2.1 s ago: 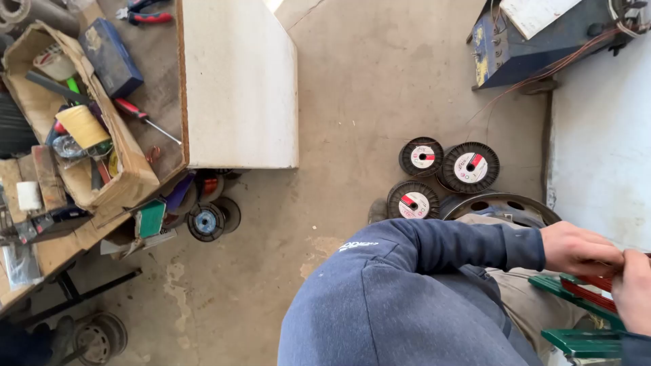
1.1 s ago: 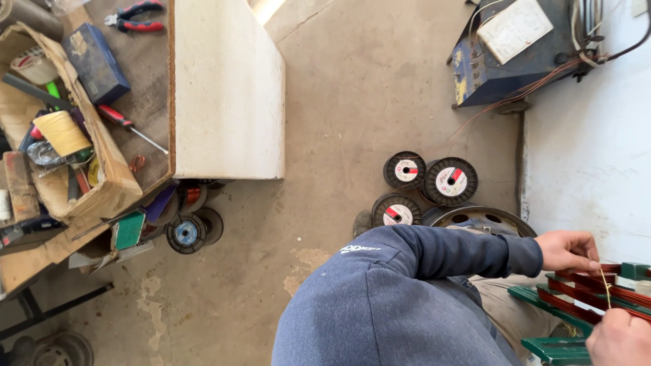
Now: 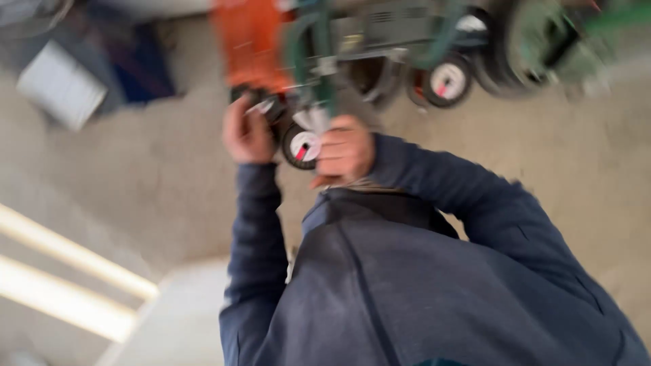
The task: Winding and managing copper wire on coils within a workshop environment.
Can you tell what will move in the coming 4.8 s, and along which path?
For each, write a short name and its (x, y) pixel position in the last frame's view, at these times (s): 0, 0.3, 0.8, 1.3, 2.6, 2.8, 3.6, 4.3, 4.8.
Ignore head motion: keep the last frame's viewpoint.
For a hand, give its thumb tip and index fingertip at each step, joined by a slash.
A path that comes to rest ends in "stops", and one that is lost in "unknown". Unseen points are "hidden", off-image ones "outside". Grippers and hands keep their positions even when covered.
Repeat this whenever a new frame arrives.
green winding form with copper coils: (280, 51) (312, 0) (299, 71) stops
long yellow string: hidden hidden (405, 14) (395, 19) (309, 141) (307, 148) (284, 150) stops
left hand: (253, 112)/(248, 98) (256, 80)/(256, 74) (318, 129)/(318, 123) (307, 136)/(308, 130) (301, 152)/(294, 148) (303, 155)/(297, 151) (279, 157)/(286, 157) stops
right hand: (310, 186)/(333, 168) (333, 155)/(345, 140) (411, 34)/(413, 29) (405, 33)/(401, 36) (315, 112)/(326, 131) (305, 132)/(319, 137) (287, 139)/(292, 145) (291, 142)/(301, 149) (286, 148)/(284, 147)

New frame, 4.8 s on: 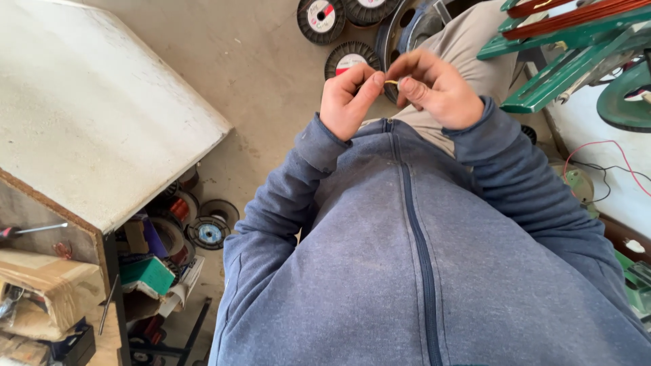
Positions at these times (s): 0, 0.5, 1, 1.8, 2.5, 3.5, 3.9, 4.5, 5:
long yellow string: (392, 82) (387, 90) (388, 84) (394, 103) (388, 108) (391, 111) (392, 115) (393, 105) (390, 102)
left hand: (380, 79)/(381, 88) (375, 79)/(374, 97) (379, 86)/(383, 99) (386, 106)/(401, 88) (383, 105)/(386, 96) (384, 108)/(387, 97) (385, 117)/(387, 110) (381, 107)/(383, 97) (381, 104)/(382, 95)
right hand: (404, 81)/(395, 77) (398, 95)/(406, 79) (392, 92)/(395, 86) (397, 107)/(398, 100) (392, 116)/(393, 107) (395, 118)/(397, 112) (396, 123)/(396, 115) (400, 110)/(399, 99) (398, 104)/(402, 100)

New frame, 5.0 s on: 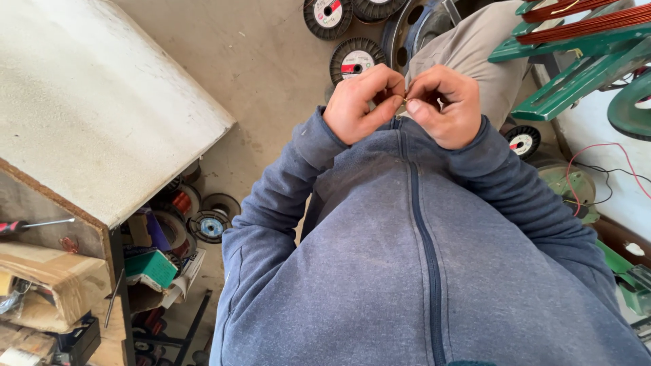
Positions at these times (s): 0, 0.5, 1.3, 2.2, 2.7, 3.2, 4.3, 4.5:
left hand: (396, 102)/(397, 93) (398, 104)/(402, 92) (398, 100)/(399, 92) (396, 98)/(398, 89) (397, 99)/(394, 89) (395, 106)/(392, 93) (391, 104)/(393, 94) (397, 121)/(402, 111)
right hand: (412, 103)/(417, 98) (413, 103)/(411, 98) (413, 99)/(409, 94) (407, 101)/(412, 98) (402, 105)/(409, 99) (399, 112)/(408, 103) (413, 103)/(410, 101) (419, 92)/(416, 94)

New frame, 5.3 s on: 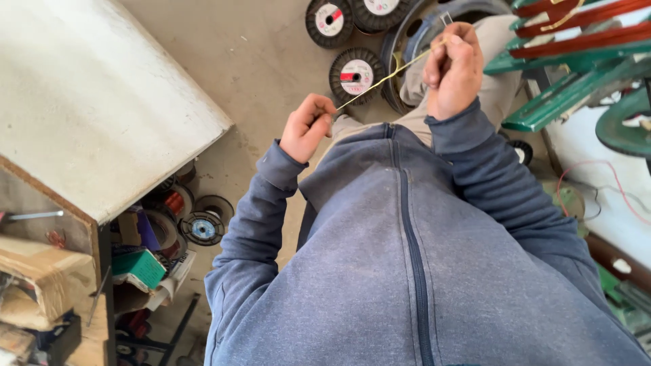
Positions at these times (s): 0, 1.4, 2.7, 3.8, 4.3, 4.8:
green winding form with copper coils: (576, 59) hidden hidden hidden hidden (453, 131)
long yellow string: (388, 77) (393, 136) (407, 99) (435, 114) (419, 131) (406, 145)
left hand: (329, 118)/(334, 112) (380, 142)/(390, 134) (385, 117)/(393, 115) (408, 140)/(416, 141) (388, 144)/(390, 134) (403, 177)/(407, 167)
right hand: (455, 37)/(449, 36) (404, 103)/(406, 100) (412, 99)/(430, 80) (461, 94)/(475, 85) unknown

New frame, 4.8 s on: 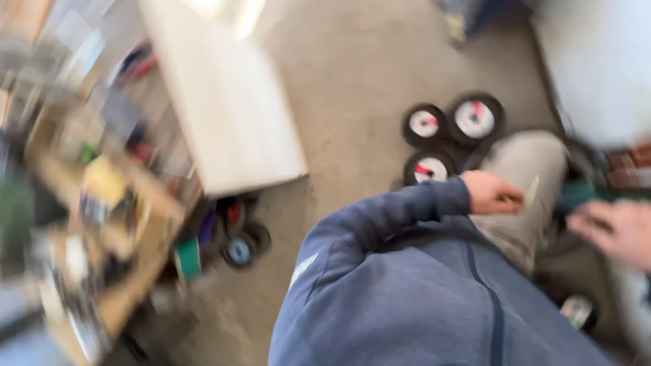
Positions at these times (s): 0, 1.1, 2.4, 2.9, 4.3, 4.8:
green winding form with copper coils: (605, 188) outside stops
long yellow string: (532, 190) (526, 223) (521, 166) (562, 212) (557, 215) (552, 215)
left hand: (515, 219)/(518, 214) (514, 210)/(506, 213) (522, 123)/(520, 130) (536, 200)/(543, 196) outside/(650, 157) outside/(633, 166)
right hand: (580, 231)/(586, 223) (531, 236)/(538, 235) (529, 193)/(527, 191) (512, 200)/(520, 200) (549, 244)/(552, 243) (538, 243)/(540, 243)

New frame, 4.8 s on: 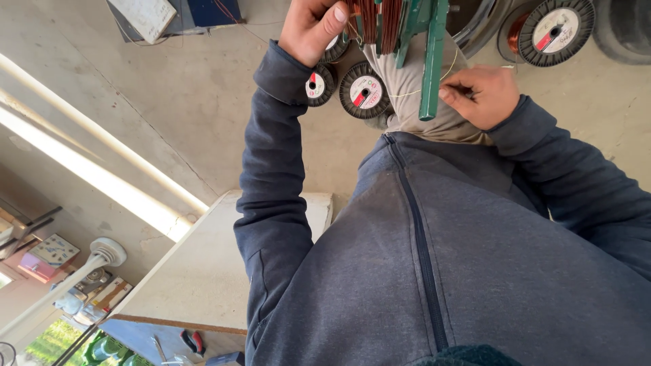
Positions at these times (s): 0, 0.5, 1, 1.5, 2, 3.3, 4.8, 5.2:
green winding form with copper coils: (405, 26) (408, 25) (407, 32) (378, 42) (341, 51) (381, 36) stops
long yellow string: (401, 96) (402, 96) (403, 99) (370, 118) (350, 107) (371, 92) (387, 85) (375, 91)
left hand: (342, 10)/(353, 12) (351, 26)/(359, 22) (358, 34)/(378, 2) (352, 26)/(394, 5) (318, 21)/(314, 17) (363, 33)/(362, 22) (337, 12)/(329, 5) (332, 19)/(327, 13)
right hand: (441, 95)/(445, 86) (443, 96)/(446, 88) (450, 103)/(452, 94) (375, 83)/(352, 70) (360, 42)/(359, 36) (354, 16)/(357, 11) (401, 7)/outside unknown

